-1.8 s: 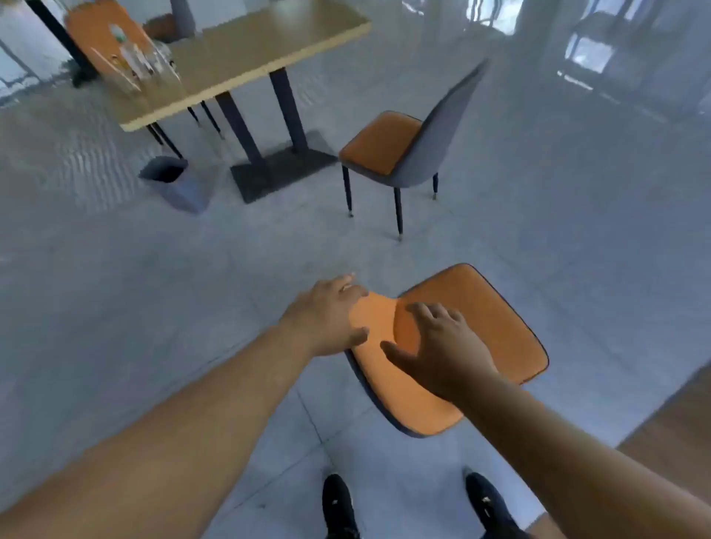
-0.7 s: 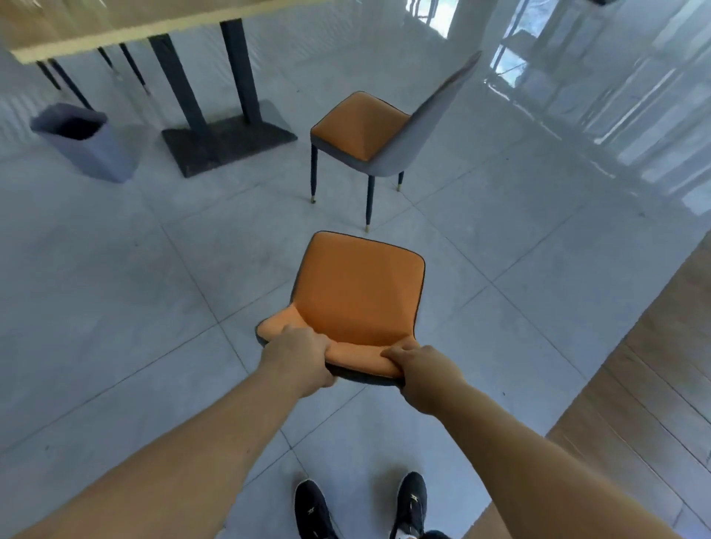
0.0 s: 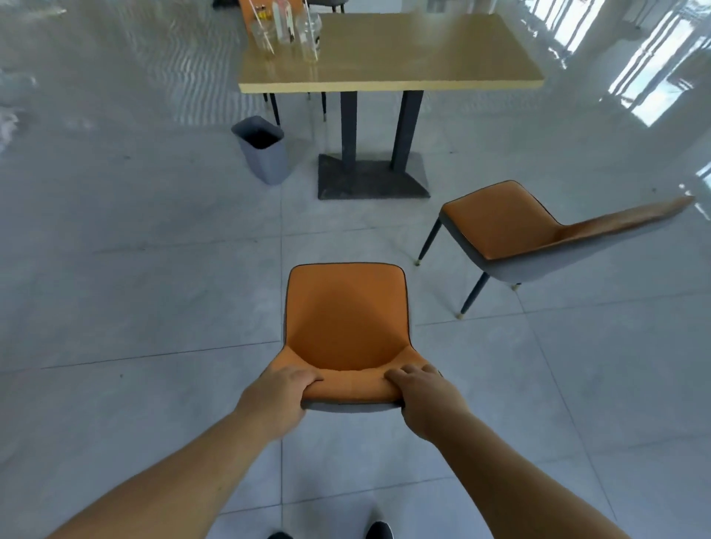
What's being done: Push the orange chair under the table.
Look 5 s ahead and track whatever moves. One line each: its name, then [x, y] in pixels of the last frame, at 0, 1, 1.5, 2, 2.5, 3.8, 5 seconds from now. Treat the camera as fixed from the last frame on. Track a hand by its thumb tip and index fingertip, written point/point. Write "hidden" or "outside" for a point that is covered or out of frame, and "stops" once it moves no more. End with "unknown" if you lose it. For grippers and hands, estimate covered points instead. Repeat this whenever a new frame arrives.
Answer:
orange chair with grey back: [347, 331] [351, 171] [352, 153] [348, 163] stops
orange chair with grey back: [522, 233] [522, 233] [522, 233] [522, 233] [522, 233] [476, 194] [468, 164]
left hand: [309, 398]/[324, 372] [332, 161]/[336, 151] [329, 131]/[333, 124] [388, 115]/[375, 103] [570, 152]/[551, 136] [538, 173]/[531, 161] [402, 128]/[390, 127]
right hand: [407, 395]/[385, 375] [395, 156]/[382, 155] [388, 128]/[379, 126] [410, 116]/[416, 102] [587, 153]/[599, 134] [562, 172]/[552, 164] [485, 128]/[482, 127]

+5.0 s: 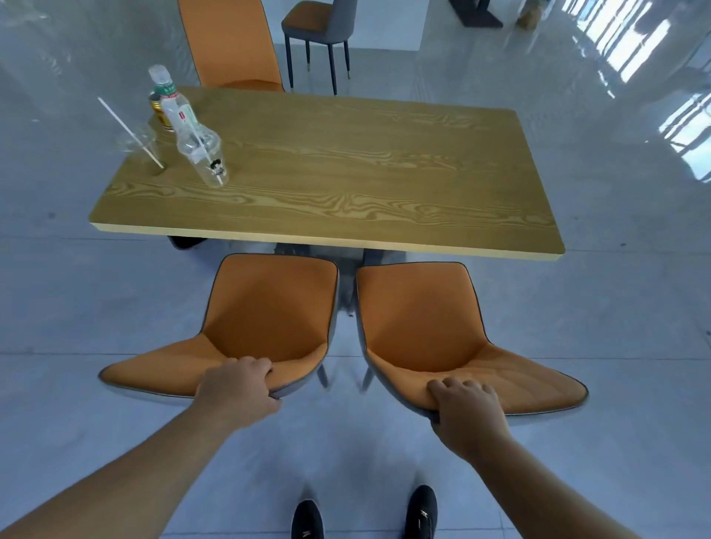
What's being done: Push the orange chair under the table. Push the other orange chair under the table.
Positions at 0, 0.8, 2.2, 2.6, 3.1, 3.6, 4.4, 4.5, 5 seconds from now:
orange chair with grey back: [439, 339] [419, 335] hidden hidden hidden hidden hidden hidden hidden
orange chair with grey back: [320, 20] [320, 20] [320, 20] [320, 20] [320, 20] [320, 20] [320, 20] [320, 20] outside
left hand: [279, 396]/[267, 376] [273, 401]/[269, 391] outside outside outside outside outside outside outside
right hand: [432, 407]/[431, 392] [381, 397]/[379, 394] outside outside outside outside outside outside outside

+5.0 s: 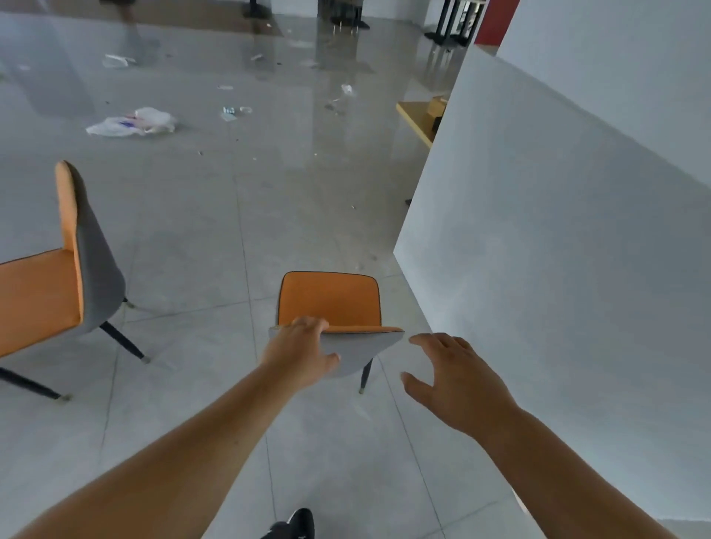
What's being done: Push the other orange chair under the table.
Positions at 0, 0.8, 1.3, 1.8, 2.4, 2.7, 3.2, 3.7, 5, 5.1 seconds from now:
orange chair with grey back: [331, 320] [313, 330] [151, 485] outside outside outside outside stops
orange chair with grey back: [58, 278] [58, 278] [58, 278] [58, 278] [58, 278] [58, 278] [58, 278] [55, 267] outside outside
left hand: [342, 352]/[326, 322] [302, 350]/[294, 350] [187, 538]/outside outside outside outside outside [70, 185]/[52, 205] outside outside
right hand: [401, 371]/[413, 336] [363, 350]/[349, 334] [221, 429]/[194, 437] outside outside outside outside [58, 170]/[45, 175] outside outside

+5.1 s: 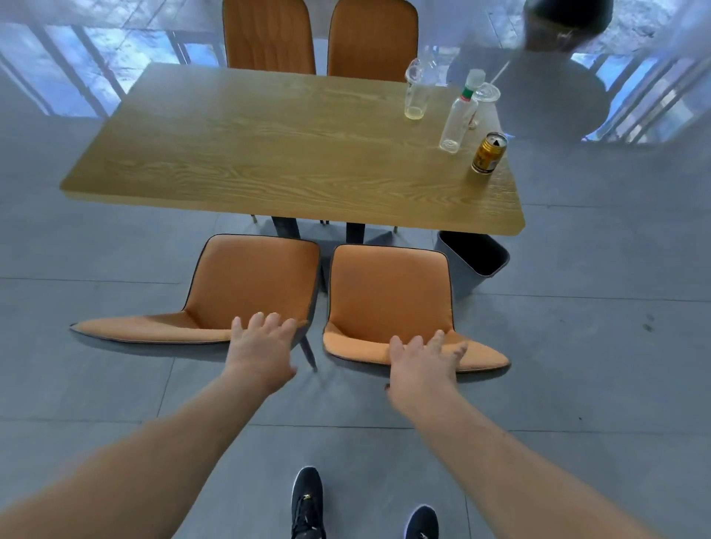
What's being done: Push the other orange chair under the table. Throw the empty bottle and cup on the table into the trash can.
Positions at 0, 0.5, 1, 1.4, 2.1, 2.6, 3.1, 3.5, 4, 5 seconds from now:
orange chair with grey back: [239, 298] [236, 297] [237, 300] [316, 249] stops
orange chair with grey back: [394, 311] [398, 307] [388, 307] [401, 298] stops
gold drink can: [489, 153] [489, 153] [489, 153] [489, 153] [489, 153] [489, 153] [489, 153] [489, 153] [487, 152] [574, 145]
clear plastic cup with straw: [482, 106] [482, 106] [482, 106] [482, 106] [482, 106] [482, 106] [482, 106] [482, 106] [480, 99] [573, 87]
left hand: [301, 363]/[293, 322] [223, 345]/[219, 339] [236, 357]/[230, 355] [279, 329]/[261, 326] outside outside/[701, 25] [611, 24]/[560, 21] [565, 58]/[516, 66] [513, 113]/[484, 135] [598, 117]/[590, 126]
right hand: [396, 383]/[399, 337] [359, 358]/[362, 343] [346, 367]/[346, 360] [314, 349]/[335, 335] outside outside [645, 10]/outside [580, 31]/[553, 10] [510, 95]/[467, 77] [604, 87]/[557, 79]

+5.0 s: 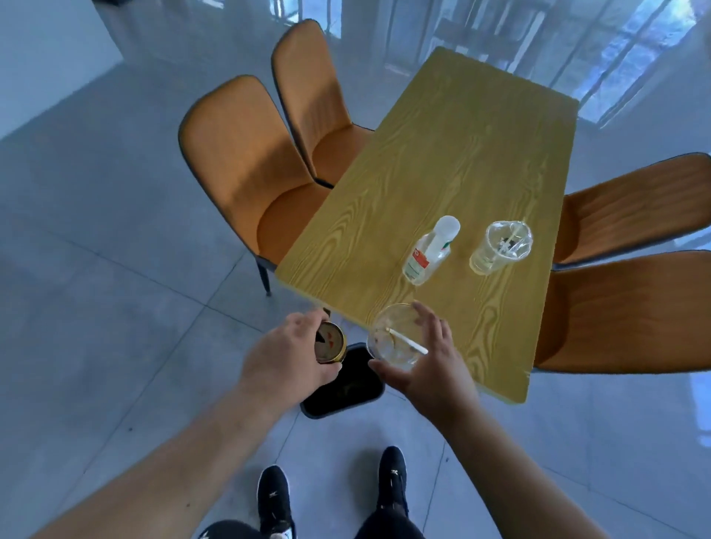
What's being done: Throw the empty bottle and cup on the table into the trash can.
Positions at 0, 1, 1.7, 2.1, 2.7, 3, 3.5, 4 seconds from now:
gold drink can: [328, 342] [331, 370] hidden hidden hidden hidden [343, 378] [343, 378]
clear plastic cup with straw: [398, 337] [351, 365] hidden hidden hidden hidden hidden hidden
clear dome-lid cup with logo: [501, 247] [501, 247] [501, 247] [493, 247] [389, 339] [367, 364] [366, 364] [351, 358]
clear plastic bottle with white cap: [429, 252] [429, 252] [429, 252] [429, 253] [321, 336] [313, 355] [317, 365] [333, 362]
left hand: [342, 365]/[324, 322] [343, 384]/[326, 354] [459, 270]/[423, 226] [446, 262]/[425, 246] [344, 350]/[320, 321] [330, 368]/[312, 341] [330, 375]/[315, 355] [334, 368]/[319, 344]
right hand: [371, 364]/[412, 304] [350, 397]/[377, 360] [509, 266]/[550, 243] [483, 256]/[513, 224] [372, 362]/[401, 312] [352, 385]/[378, 338] [352, 377]/[377, 347] [354, 373]/[372, 347]

